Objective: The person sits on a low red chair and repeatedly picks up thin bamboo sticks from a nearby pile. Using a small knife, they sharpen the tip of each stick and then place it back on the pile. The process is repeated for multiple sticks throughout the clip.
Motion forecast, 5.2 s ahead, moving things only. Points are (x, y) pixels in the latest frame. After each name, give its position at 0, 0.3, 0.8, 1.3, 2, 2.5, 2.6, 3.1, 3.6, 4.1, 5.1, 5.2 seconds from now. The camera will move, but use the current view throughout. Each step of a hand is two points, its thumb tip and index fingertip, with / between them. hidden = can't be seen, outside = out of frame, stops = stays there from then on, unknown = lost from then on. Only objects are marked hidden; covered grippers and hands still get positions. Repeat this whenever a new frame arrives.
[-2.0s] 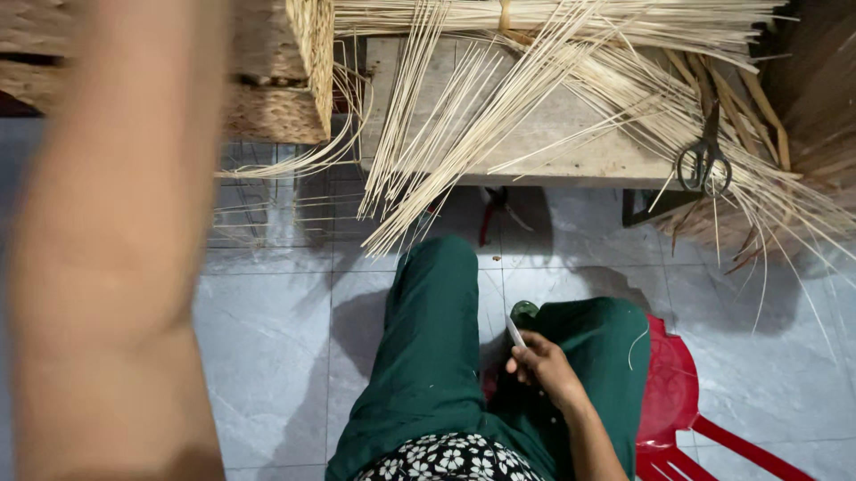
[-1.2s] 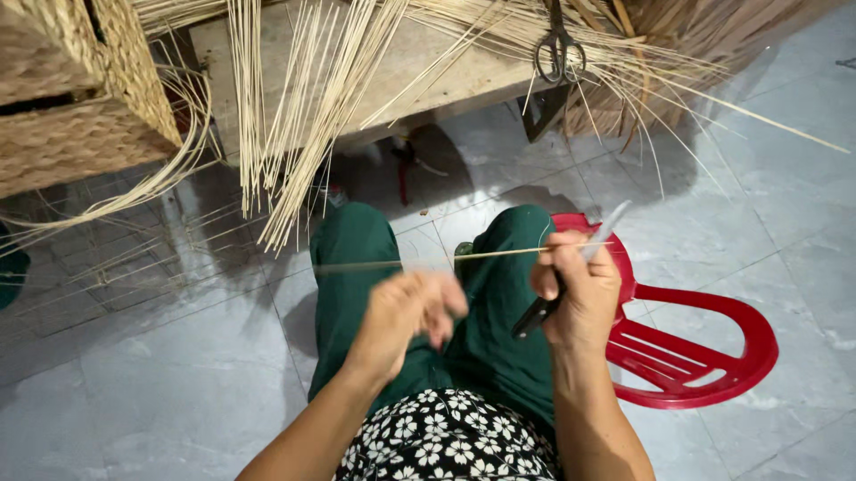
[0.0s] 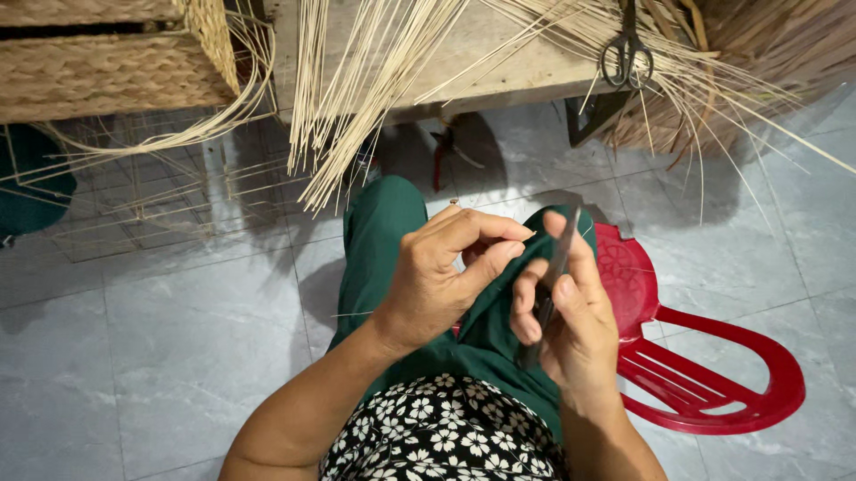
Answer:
small knife with black handle: (551, 283) (549, 294) (553, 293) (550, 289) (553, 285) (536, 286) (536, 286) (517, 293) (505, 277) (511, 272) (506, 267) (500, 268)
thin bamboo stick: (435, 275) (440, 278) (446, 276) (446, 274) (451, 270) (464, 252) (464, 252) (503, 226) (549, 172) (594, 108) (478, 161) (476, 165)
left hand: (516, 245)/(519, 231) (533, 246)/(532, 232) (539, 241)/(537, 229) (534, 239)/(534, 228) (521, 243)/(530, 229) (517, 242)/(520, 232) (520, 239)/(521, 224) (561, 211)/(545, 203) (582, 149)/(575, 81) (541, 167)/(538, 163) (481, 146)/(481, 140) (480, 157)/(481, 151)
right hand: (567, 283)/(550, 229) (573, 281)/(550, 221) (579, 279)/(559, 225) (572, 278)/(557, 228) (576, 273)/(560, 222) (563, 271)/(543, 227) (557, 272)/(538, 227) (521, 268)/(503, 222) (503, 249)/(487, 221) (511, 238)/(494, 210) (486, 252)/(477, 254) (481, 253)/(474, 259)

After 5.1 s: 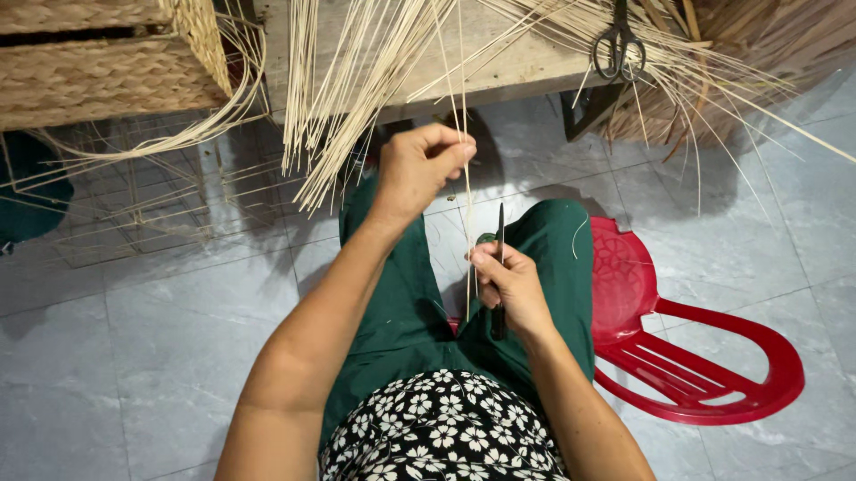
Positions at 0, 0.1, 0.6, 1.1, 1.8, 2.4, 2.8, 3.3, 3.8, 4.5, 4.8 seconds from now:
small knife with black handle: (499, 267) (494, 269) (483, 273) (490, 257) (541, 239) (513, 242) (515, 244) (500, 281) (507, 275) (558, 242) (574, 228)
thin bamboo stick: (467, 163) (465, 166) (454, 184) (467, 194) (534, 207) (504, 205) (496, 203) (565, 192) (544, 213) (503, 257) (480, 274)
thin split bamboo strip: hidden hidden hidden hidden (393, 223) (442, 203) (458, 179) (505, 182) (503, 196) (485, 217) (474, 215)
left hand: (468, 148)/(469, 142) (468, 158)/(469, 152) (455, 178)/(459, 170) (464, 199)/(470, 189) (400, 177)/(405, 162) (456, 214)/(459, 217) (459, 252)/(461, 253) (472, 270)/(471, 275) (467, 286)/(465, 291) (426, 319)/(424, 325) (406, 330)/(406, 336)
right hand: (478, 253)/(471, 255) (474, 254)/(467, 260) (470, 256)/(462, 267) (474, 233)/(466, 237) (531, 227)/(523, 225) (500, 222)/(495, 223) (520, 219)/(488, 214) (492, 269)/(480, 256) (503, 263)/(493, 253) (552, 220)/(542, 215) (570, 204)/(560, 201)

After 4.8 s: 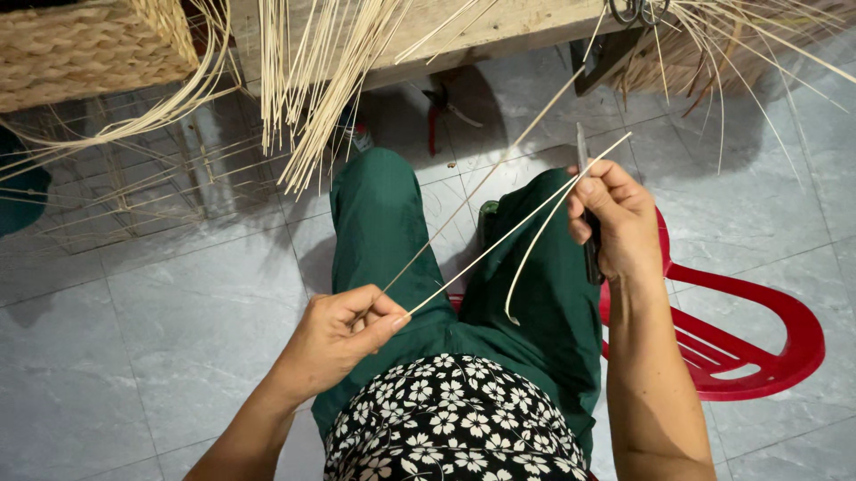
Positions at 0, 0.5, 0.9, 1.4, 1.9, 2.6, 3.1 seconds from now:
small knife with black handle: (587, 204) (622, 185) (548, 227) (533, 195) (493, 210) (620, 180) (545, 246)
thin bamboo stick: (481, 257) (465, 260) (458, 185) (500, 207) (458, 200) (472, 208) (489, 192)
thin split bamboo strip: (475, 191) (398, 247) (390, 180) hidden hidden (418, 166) (425, 178)
thin curled bamboo shaving: (530, 249) (521, 253) (509, 284) stops
left hand: (400, 318)/(401, 323) (372, 322)/(374, 325) (399, 268)/(405, 264) (414, 243)/(423, 228) (397, 206)/(413, 166) (369, 254)/(372, 244) (383, 261)/(388, 255)
right hand: (583, 177)/(573, 173) (624, 148)/(613, 144) (546, 178)/(532, 169) (501, 192)/(498, 191) (473, 224)/(464, 209) (602, 166)/(587, 158) (553, 220)/(548, 183)

